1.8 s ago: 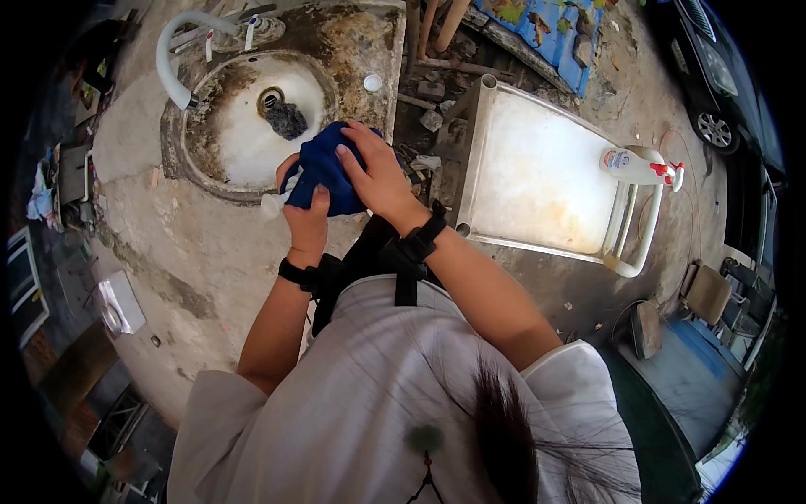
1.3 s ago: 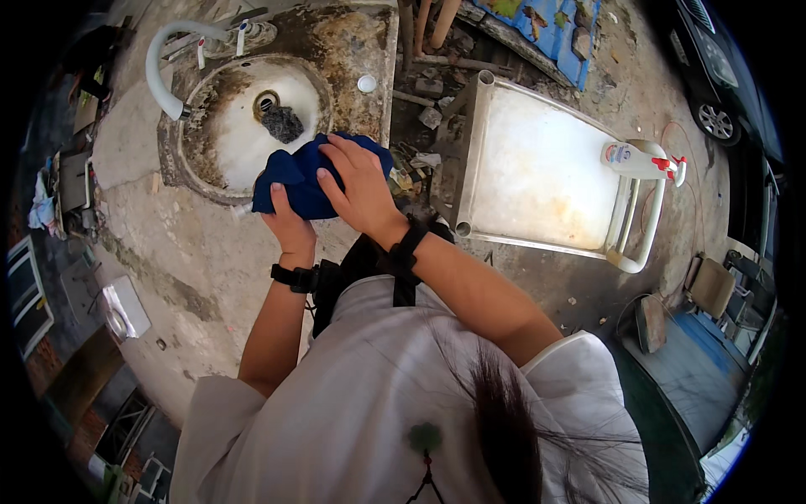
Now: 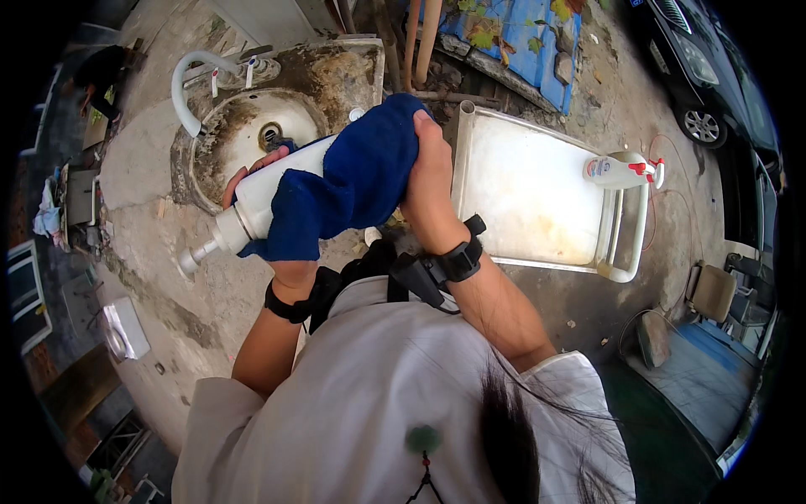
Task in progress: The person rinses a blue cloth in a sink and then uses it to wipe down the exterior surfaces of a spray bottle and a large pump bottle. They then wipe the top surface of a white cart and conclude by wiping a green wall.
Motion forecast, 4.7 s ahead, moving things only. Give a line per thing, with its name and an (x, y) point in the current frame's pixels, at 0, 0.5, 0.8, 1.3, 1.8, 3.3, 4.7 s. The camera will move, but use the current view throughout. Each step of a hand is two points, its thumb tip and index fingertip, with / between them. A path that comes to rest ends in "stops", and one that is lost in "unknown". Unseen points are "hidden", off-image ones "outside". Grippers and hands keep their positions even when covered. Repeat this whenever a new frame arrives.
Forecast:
blue cloth: (349, 179) (358, 179) (374, 161) (364, 223) (381, 241) (375, 235) (377, 188)
large white pump bottle: (275, 195) (269, 135) (269, 137) (310, 154) (309, 173) (329, 133) (320, 113)
left hand: (289, 189)/(251, 172) (341, 177)/(322, 139) (338, 171)/(307, 135) (352, 215)/(329, 166) (344, 233)/(323, 169) (336, 170)/(350, 143) (330, 160)/(359, 134)
right hand: (418, 114)/(383, 130) (399, 129)/(387, 154) (448, 118)/(451, 119) (381, 142)/(368, 163) (405, 151)/(385, 151) (395, 124)/(399, 116) (381, 169)/(407, 158)

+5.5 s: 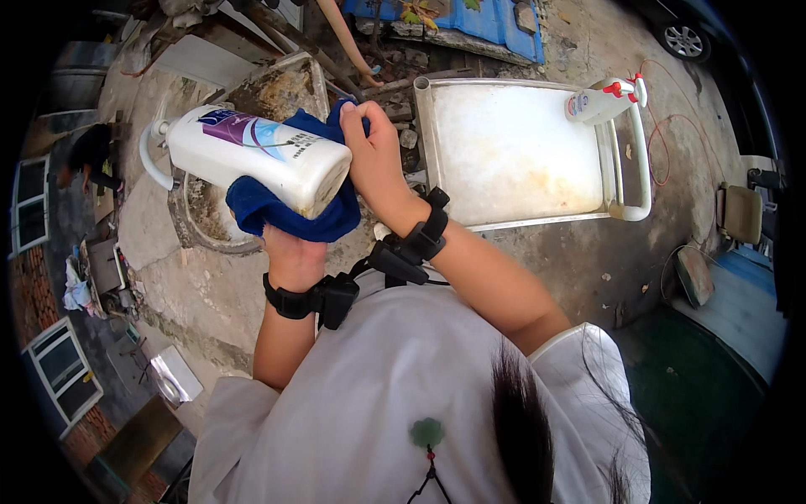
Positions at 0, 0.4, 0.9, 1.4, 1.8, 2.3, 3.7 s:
blue cloth: (302, 220) (315, 200) (313, 148) (278, 183) (267, 206) (300, 204) (309, 250)
large white pump bottle: (258, 154) (247, 164) (226, 180) (220, 177) (224, 173) (226, 176) (258, 179)
left hand: (243, 182)/(273, 149) (229, 184)/(250, 147) (250, 179)/(260, 148) (222, 194)/(252, 144) (205, 195)/(230, 153) (211, 202)/(227, 152) (298, 222)/(289, 188)
right hand: (351, 105)/(354, 127) (358, 148)/(361, 151) (291, 178)/(310, 140) (275, 168)/(305, 146) (283, 166)/(304, 161) (328, 163)/(334, 146) (324, 177)/(325, 166)

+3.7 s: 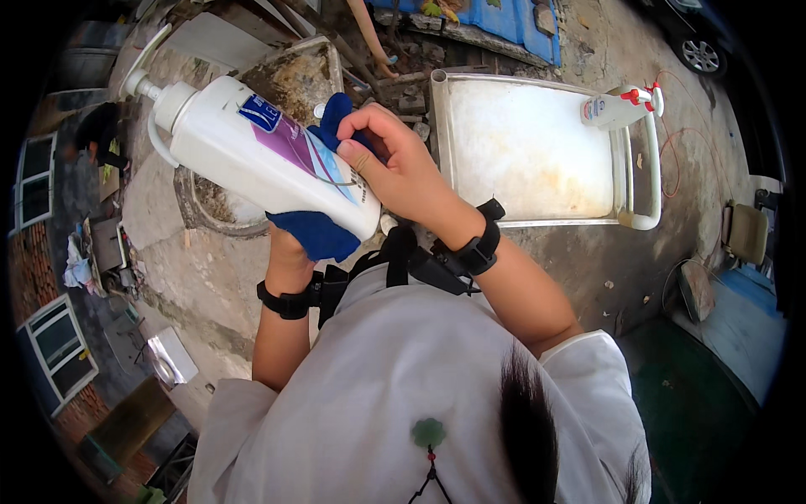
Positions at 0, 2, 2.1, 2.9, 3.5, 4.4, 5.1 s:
blue cloth: (317, 232) (367, 224) (363, 225) (223, 171) (220, 202) (198, 190) (239, 172)
large white pump bottle: (268, 156) (386, 136) (385, 141) (246, 126) (261, 136) (265, 149) (265, 149)
left hand: (307, 203)/(300, 168) (334, 205)/(310, 178) (338, 209)/(305, 181) (200, 163)/(216, 134) (208, 185)/(206, 166) (191, 204)/(192, 162) (232, 168)/(244, 146)
right hand: (339, 157)/(340, 146) (406, 90)/(389, 80) (406, 90)/(389, 83) (263, 113)/(277, 91) (275, 117)/(282, 109) (254, 112)/(266, 97) (251, 89)/(249, 77)

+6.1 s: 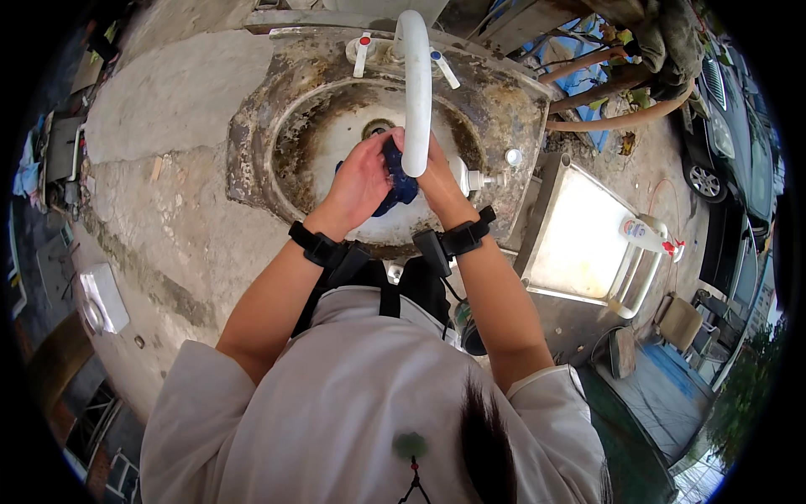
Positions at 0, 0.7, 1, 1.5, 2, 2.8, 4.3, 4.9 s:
blue cloth: (395, 180) (428, 183) (384, 184) (380, 179) (385, 184) (390, 206) (382, 171) (394, 189)
left hand: (374, 138)/(401, 133) (419, 127)/(450, 132) (394, 148)/(407, 147) (377, 155)/(374, 139) (369, 144)/(389, 145) (395, 157)/(401, 158) (413, 214)/(416, 176) (396, 199)/(404, 150)
right hand: (399, 137)/(400, 125) (460, 148)/(451, 149) (394, 169)/(402, 150) (383, 159)/(384, 156) (396, 160)/(426, 133) (389, 154)/(400, 138) (381, 168)/(382, 139) (412, 134)/(411, 145)

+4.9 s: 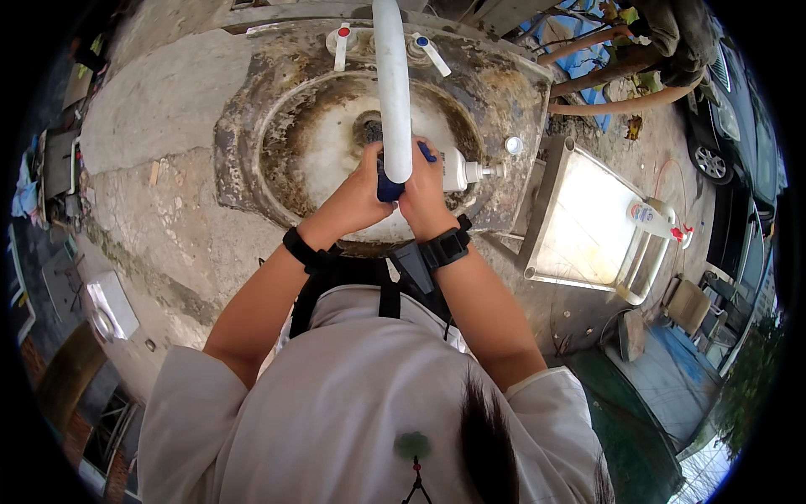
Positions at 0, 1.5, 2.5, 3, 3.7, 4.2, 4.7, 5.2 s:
blue cloth: (389, 185) (376, 172) (375, 185) (383, 175) (373, 183) (377, 179) (375, 191) (372, 198)
left hand: (392, 195)/(397, 143) (379, 178)/(371, 137) (370, 159)/(381, 158) (368, 146)/(362, 143) (365, 164)/(365, 156) (399, 234)/(399, 172) (398, 220)/(392, 192) (390, 213)/(378, 194)
right hand: (406, 126)/(405, 137) (419, 162)/(432, 135) (373, 156)/(388, 164) (394, 138)/(387, 146) (388, 91)/(417, 80) (362, 187)/(371, 155) (352, 172)/(369, 161) (366, 169)/(367, 174)

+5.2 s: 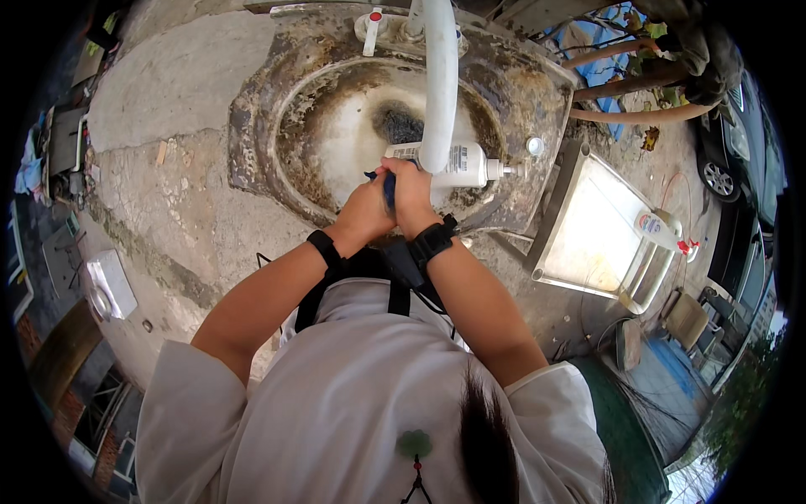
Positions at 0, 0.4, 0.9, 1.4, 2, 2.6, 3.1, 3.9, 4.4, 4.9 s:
blue cloth: (389, 189) (423, 193) (537, 247) (625, 279) (627, 318) (580, 268) (577, 268) (548, 267) (557, 254) (588, 299)
large white pump bottle: (456, 164) (456, 164) (456, 164) (456, 164) (432, 165) (538, 321) (535, 286) (528, 233) (537, 232) (594, 276)
left hand: (407, 205)/(395, 185) (432, 233)/(428, 179) (514, 255)/(510, 239) (610, 344)/(624, 337) (494, 161)/(492, 151) (559, 260)/(585, 242) (548, 247)/(566, 228) (528, 232)/(548, 188) (537, 249)/(557, 197) (575, 299)/(613, 260)
right hand: (386, 159)/(385, 165) (433, 188)/(434, 172) (565, 272)/(568, 263) (624, 292)/(614, 254) (646, 336)/(642, 315) (555, 257)/(572, 243) (562, 250)/(567, 239) (534, 237)/(573, 211) (548, 223)/(564, 203) (586, 280)/(604, 263)

